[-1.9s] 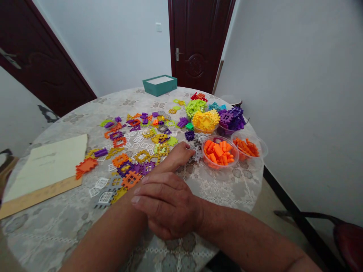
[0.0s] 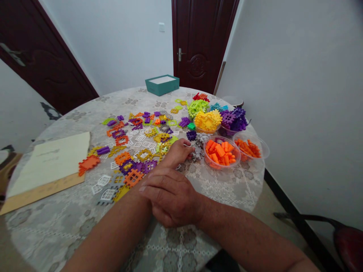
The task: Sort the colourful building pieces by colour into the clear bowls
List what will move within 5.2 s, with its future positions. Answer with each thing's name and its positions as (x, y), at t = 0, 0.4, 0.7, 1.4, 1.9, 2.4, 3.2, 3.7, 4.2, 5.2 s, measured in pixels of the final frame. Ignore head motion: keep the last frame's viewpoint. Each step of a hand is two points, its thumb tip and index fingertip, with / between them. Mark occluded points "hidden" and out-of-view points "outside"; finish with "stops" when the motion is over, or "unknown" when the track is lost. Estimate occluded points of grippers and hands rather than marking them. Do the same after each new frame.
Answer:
left hand: (194, 148)/(192, 146) (194, 145)/(191, 145) (196, 143)/(193, 144) (188, 151)/(191, 148) (187, 152)/(192, 147) (112, 146)/(116, 139) (118, 134)/(120, 132) (123, 139)/(122, 136) (126, 140)/(127, 136) (155, 159)/(155, 161)
right hand: (152, 206)/(139, 195) (152, 205)/(139, 195) (154, 203)/(140, 193) (151, 207)/(139, 196) (162, 197)/(145, 195) (165, 177)/(155, 176) (159, 179)/(151, 180) (157, 181)/(148, 182) (159, 180)/(150, 180) (164, 169)/(160, 153)

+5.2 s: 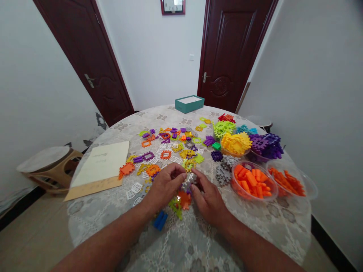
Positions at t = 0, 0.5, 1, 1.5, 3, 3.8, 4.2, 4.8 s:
grey toothed square piece: hidden hidden hidden hidden (159, 157) (159, 157) (157, 162) (189, 176)
left hand: (187, 175)/(185, 176) (190, 131)/(187, 123) (198, 134)/(192, 129) (192, 138)/(193, 127) (163, 156)/(166, 151) (163, 158)/(163, 155) (159, 159)/(161, 148) (189, 167)/(191, 160)
right hand: (193, 187)/(190, 170) (193, 196)/(185, 181) (184, 200)/(179, 184) (187, 201)/(178, 188) (192, 191)/(185, 175) (198, 180)/(196, 163) (201, 178)/(202, 161) (192, 182)/(192, 174)

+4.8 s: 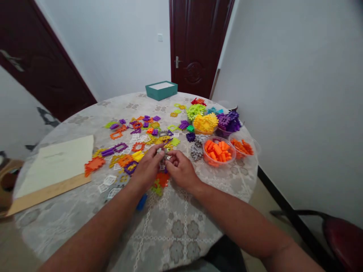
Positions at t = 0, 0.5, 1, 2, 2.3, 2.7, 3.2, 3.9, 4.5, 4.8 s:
grey toothed square piece: (164, 157) (168, 156) (168, 154) (198, 148) (198, 150) stops
grey open frame piece: hidden hidden hidden hidden hidden hidden (168, 136) (155, 134) (144, 152) (150, 163)
left hand: (163, 150)/(166, 144) (164, 154)/(169, 145) (170, 154)/(167, 147) (199, 147)/(192, 145) (198, 148)/(192, 147) (197, 147)/(196, 148) (165, 139)/(169, 135) (154, 139)/(157, 136) (141, 154)/(147, 149) (146, 162)/(153, 156)
right hand: (168, 163)/(168, 156) (165, 164)/(168, 155) (174, 159)/(171, 154) (187, 221)/(180, 232) (185, 223)/(177, 233) (181, 225)/(174, 236) (181, 222)/(172, 232) (179, 220)/(172, 231) (169, 199)/(165, 199) (166, 171)/(165, 175)

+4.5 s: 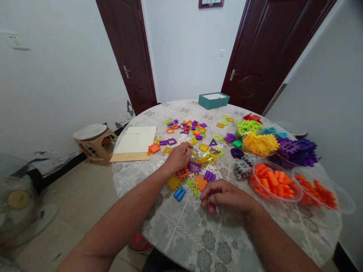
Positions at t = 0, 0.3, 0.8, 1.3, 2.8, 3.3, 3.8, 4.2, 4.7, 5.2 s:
blue double-tube piece: (180, 194) (180, 194) (180, 194) (180, 194) (180, 194) (180, 194) (180, 194) (180, 194) (181, 190) (187, 178)
grey open frame piece: (191, 150) (195, 161) (203, 171) (207, 165) (242, 163) (245, 164) (242, 168) stops
yellow toothed square: (175, 179) (175, 179) (175, 179) (175, 179) (175, 179) (175, 179) (175, 179) (175, 179) (175, 179) (181, 165)
solid orange square: (201, 183) (201, 183) (201, 183) (201, 183) (201, 183) (201, 183) (201, 183) (201, 183) (201, 183) (202, 174)
purple double-tube piece: (210, 177) (210, 177) (210, 177) (210, 177) (210, 177) (210, 177) (210, 177) (210, 177) (205, 169) (200, 163)
left hand: (188, 151)/(193, 148) (193, 160)/(198, 156) (201, 167)/(203, 162) (206, 171)/(204, 159) (246, 170)/(236, 162) (249, 171)/(237, 164) (215, 155)/(216, 150) (178, 193)/(175, 175) (177, 190)/(175, 176) (182, 177)/(180, 165)
right hand: (208, 201)/(202, 200) (209, 174)/(205, 177) (208, 172)/(209, 178) (214, 167)/(213, 173) unknown

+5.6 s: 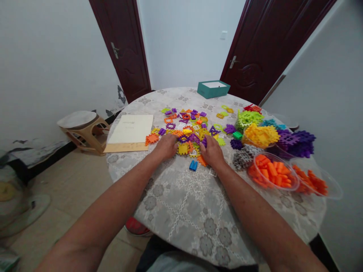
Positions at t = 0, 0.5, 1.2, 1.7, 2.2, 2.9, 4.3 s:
grey notched tile: hidden hidden (203, 146) (205, 146) (203, 145) (198, 146) (190, 148)
yellow toothed square: (183, 149) (182, 151) (183, 151) (177, 139) hidden hidden hidden
left hand: (176, 145)/(179, 140) (174, 142)/(173, 134) (187, 159)/(187, 147) (176, 141)/(174, 143) (184, 157)/(184, 154) (181, 143)/(181, 145) (188, 152)/(189, 141)
right hand: (202, 144)/(204, 135) (203, 147)/(200, 138) (200, 145)/(197, 142) (203, 146)/(199, 143) (202, 146)/(199, 143) (199, 149)/(194, 141) (191, 155)/(190, 143)

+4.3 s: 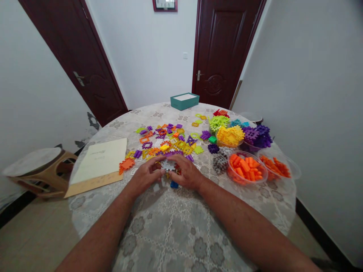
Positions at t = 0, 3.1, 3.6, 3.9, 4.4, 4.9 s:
grey notched tile: (167, 166) (221, 156) (221, 156) (220, 161) stops
left hand: (166, 170)/(166, 159) (222, 161)/(216, 154) (224, 164)/(220, 156) (222, 163)/(218, 152) (135, 175)/(136, 171) (152, 185)/(151, 176)

